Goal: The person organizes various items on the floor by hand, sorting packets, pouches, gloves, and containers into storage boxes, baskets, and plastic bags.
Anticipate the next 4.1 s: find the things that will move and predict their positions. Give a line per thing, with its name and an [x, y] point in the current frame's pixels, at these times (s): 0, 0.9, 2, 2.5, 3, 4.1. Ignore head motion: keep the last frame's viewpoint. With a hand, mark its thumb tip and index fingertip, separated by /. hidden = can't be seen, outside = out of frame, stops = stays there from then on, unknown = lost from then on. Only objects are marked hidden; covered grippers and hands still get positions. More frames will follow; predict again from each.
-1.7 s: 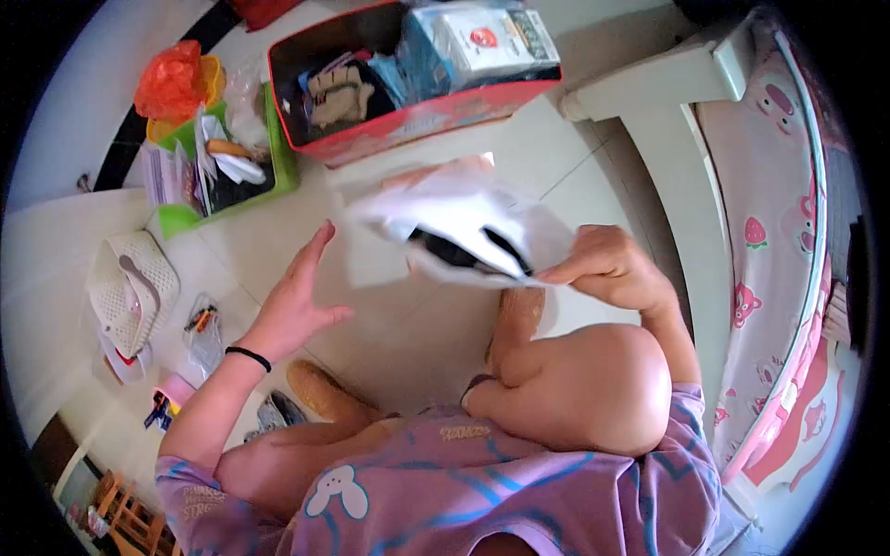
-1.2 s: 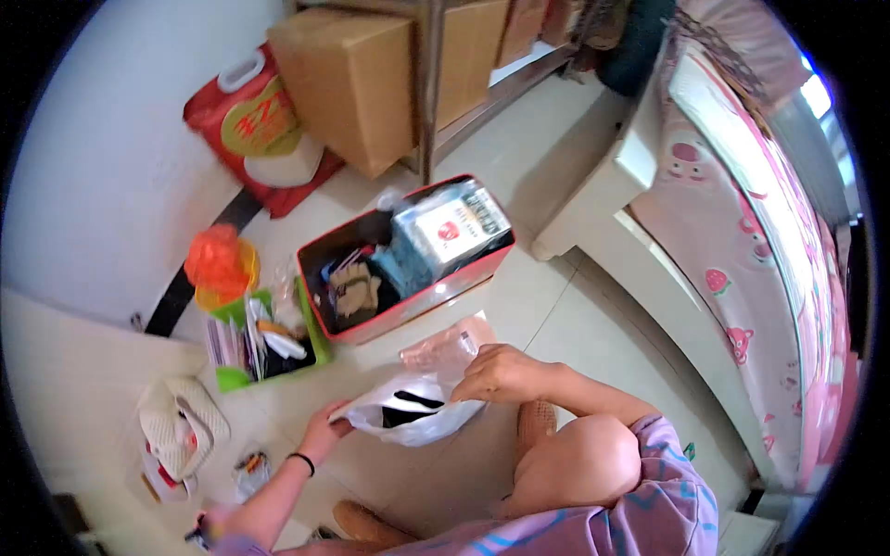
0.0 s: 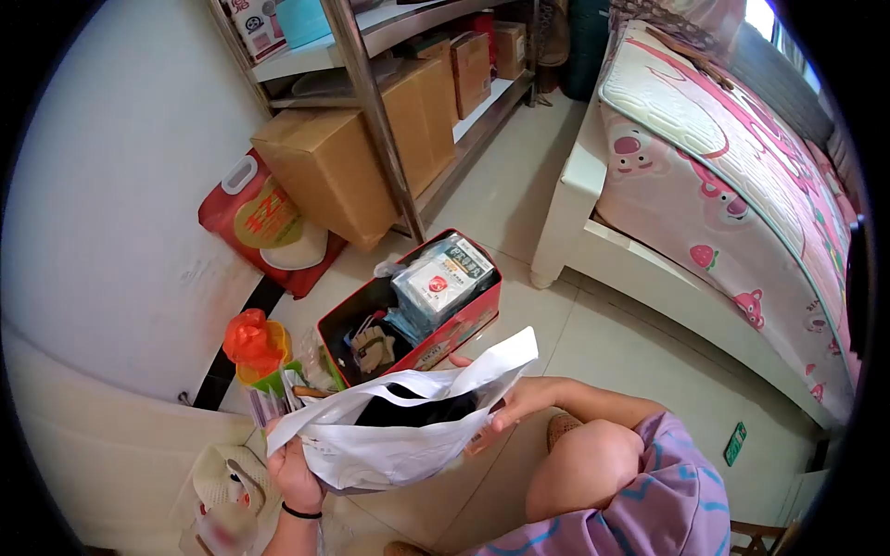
white fabric bag: [396, 424] [409, 422] [419, 386] [559, 269] [687, 25] [587, 82]
left hand: [289, 430]/[293, 415] [345, 421]/[346, 414] [338, 383]/[347, 369] [521, 267]/[511, 309] [731, 22]/[697, 57] [583, 62]/[561, 80]
right hand: [499, 425]/[462, 400] [466, 392]/[465, 400] [489, 391]/[485, 361] [664, 394]/[666, 353] [782, 68]/[758, 35] [636, 43]/[640, 38]

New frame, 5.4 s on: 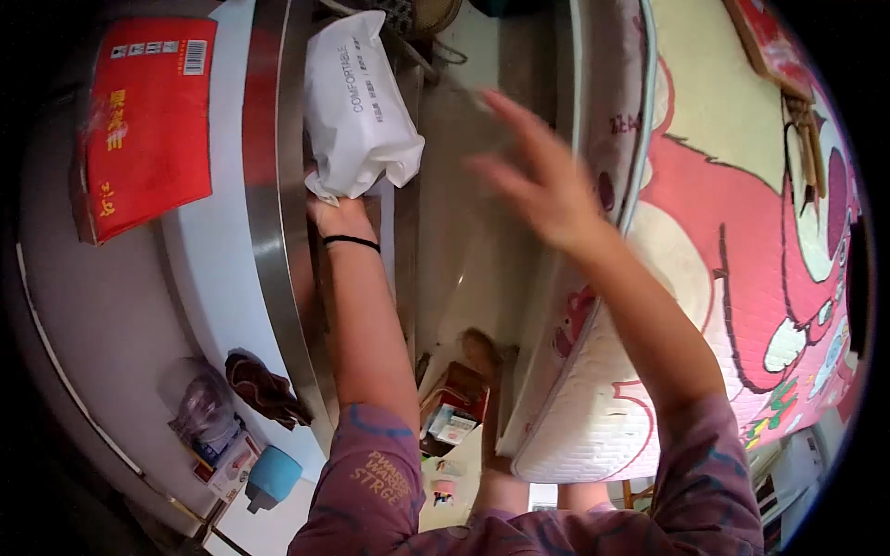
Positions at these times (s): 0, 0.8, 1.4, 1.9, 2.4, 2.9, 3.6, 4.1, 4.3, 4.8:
white fabric bag: [359, 108] [357, 88] [300, 55] hidden hidden hidden hidden hidden hidden hidden
peach pink pouch: [493, 419] [493, 419] [493, 419] [493, 419] [493, 419] [493, 419] [493, 419] [491, 422] [492, 456] [465, 486]
left hand: [303, 162]/[314, 144] [354, 119]/[380, 88] [277, 78]/[293, 58] [593, 412]/[550, 382] [582, 415]/[549, 393] [552, 518]/[544, 520] [515, 429]/[500, 419] [501, 430]/[497, 422] [489, 462]/[488, 453] [471, 495]/[467, 480]
right hand: [495, 161]/[496, 97] [416, 85]/[400, 44] [415, 83]/[410, 56] [520, 223]/[495, 188] [586, 460]/[587, 445] [566, 478]/[577, 466] [508, 505]/[501, 499] [489, 498]/[482, 495] [495, 496]/[488, 493] [480, 495]/[473, 482]

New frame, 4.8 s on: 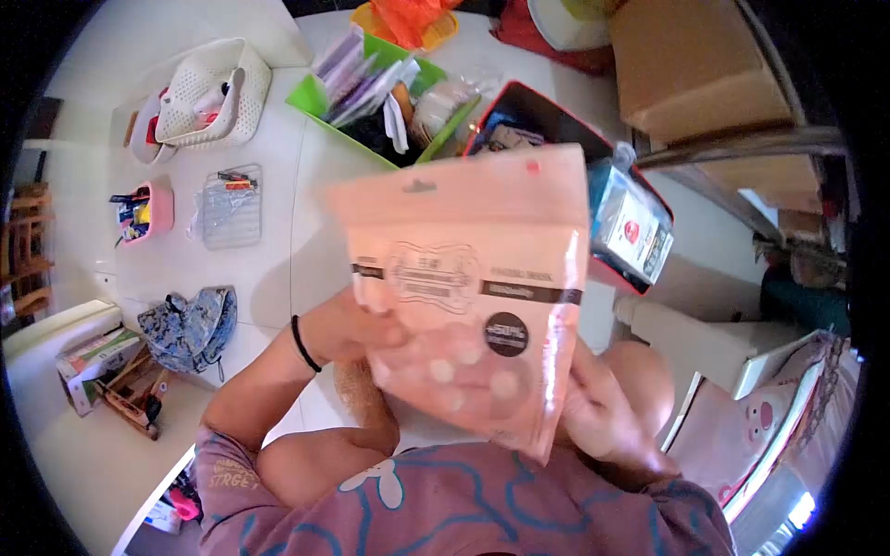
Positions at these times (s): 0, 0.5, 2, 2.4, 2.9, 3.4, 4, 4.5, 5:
peach pink pouch: [466, 299] [548, 210] [363, 33] [365, 49] [377, 50] stops
red cardboard box: [598, 181] [598, 181] [598, 181] [598, 181] [598, 181] [567, 182] [602, 199] [565, 239] [568, 221]
left hand: [390, 338]/[428, 290] [358, 150]/[356, 125] [368, 93]/[378, 72] [339, 112]/[355, 94] [359, 120]/[377, 100] [333, 252]/[348, 226] [365, 345]/[377, 333] [350, 438]/[351, 432] [304, 429]/[320, 432]
right hand: [531, 389]/[534, 327] [561, 286]/[563, 261] [382, 23]/[388, 14] [392, 63]/[402, 55] [519, 55]/[517, 43] [571, 259]/[577, 242] [643, 253]/[648, 247] [586, 277]/[588, 259] [484, 374]/[464, 343]

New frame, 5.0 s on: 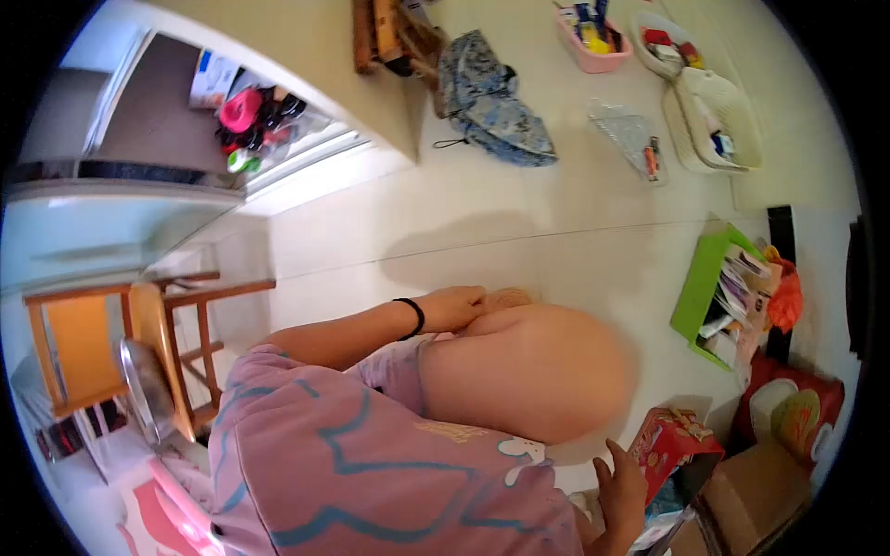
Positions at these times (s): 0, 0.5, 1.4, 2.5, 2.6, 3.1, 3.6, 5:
orange plastic bag: [786, 295] [786, 295] [786, 292] [637, 271] [633, 286] [633, 267] [632, 266] [652, 263]
blue camouflage hat: [492, 100] [492, 100] [492, 100] [492, 100] [492, 100] [492, 100] [492, 110] [581, 337]
left hand: [491, 311]/[478, 320] [523, 295]/[516, 304] [604, 261]/[633, 244] [619, 274]/[633, 260] [622, 271]/[640, 258] [529, 164]/[531, 116] [478, 114]/[453, 102] [576, 277]/[583, 291]
right hand: [605, 461]/[619, 439] [604, 467]/[617, 448] [778, 311]/[779, 309] [668, 299]/[715, 284] [665, 286]/[703, 266] [649, 346]/[648, 347] [631, 350]/[632, 352] [616, 337]/[601, 314]

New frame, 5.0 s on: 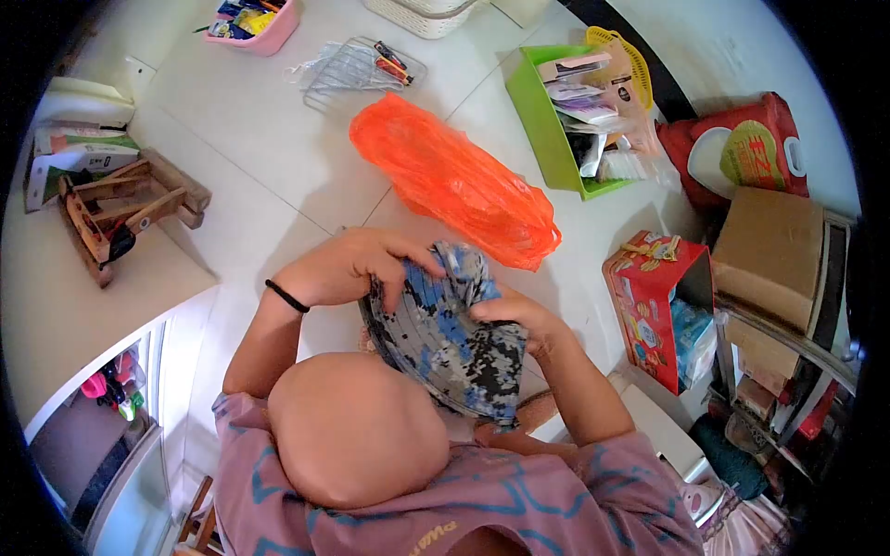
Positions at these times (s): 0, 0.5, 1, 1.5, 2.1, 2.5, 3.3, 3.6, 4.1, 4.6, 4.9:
orange plastic bag: [456, 181] [443, 189] [504, 205] [388, 204] [168, 158] [171, 119] stops
blue camouflage hat: [445, 331] [436, 163] [485, 202] hidden hidden hidden hidden hidden hidden hidden hidden
left hand: [380, 292]/[396, 301] [376, 117]/[372, 91] [451, 172]/[452, 168] [131, 169]/[162, 141] [85, 169]/[65, 153] [432, 270]/[457, 275] [458, 246]/[483, 236] [433, 236]/[476, 174] [432, 225]/[470, 164] [518, 254]/[550, 212] [520, 340]/[557, 318]
right hand: [480, 299]/[453, 275] [482, 214]/[480, 161] [494, 221]/[473, 191] [442, 236]/[421, 195] [546, 352]/[542, 342] [674, 360]/[685, 347] [651, 335]/[653, 334] [665, 372]/[676, 358] [569, 470]/[569, 462] [545, 507]/[556, 495] [461, 473]/[464, 466]

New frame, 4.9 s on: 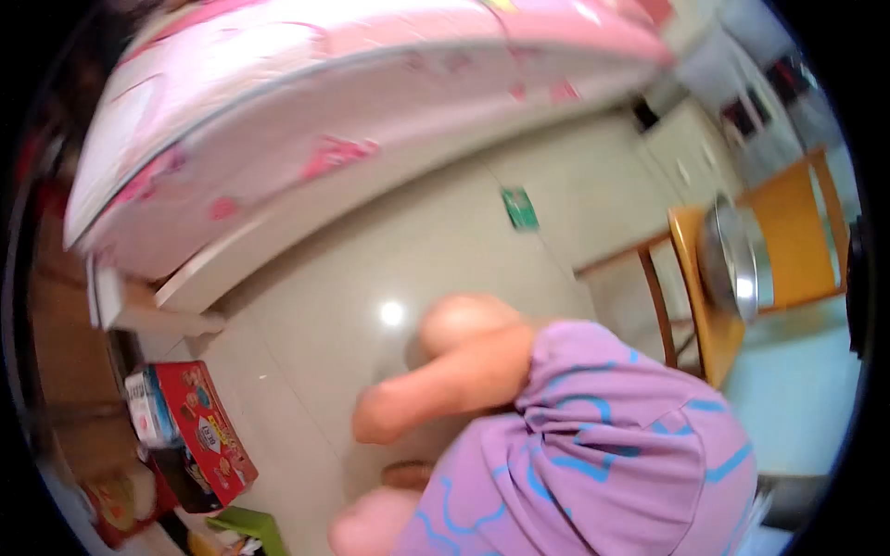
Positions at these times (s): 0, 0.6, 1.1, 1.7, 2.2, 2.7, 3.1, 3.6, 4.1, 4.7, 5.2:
small green packet: [520, 208] [520, 208] [497, 209] [403, 267] [226, 418] [185, 517] outside outside outside outside outside
left hand: [309, 484]/[279, 484] [299, 387]/[287, 368] [405, 410]/[386, 385] [372, 361]/[348, 345] [233, 405]/[226, 405] [186, 489]/[186, 492] outside outside outside outside outside
right hand: [384, 441]/[380, 438] [428, 279]/[417, 277] [493, 223]/[502, 206] [403, 240]/[386, 242] [225, 365]/[217, 361] [152, 491]/[138, 478] [280, 545]/[278, 542] [291, 471]/[287, 466] [291, 419]/[288, 412] [292, 440]/[289, 432] [301, 456]/[296, 448]

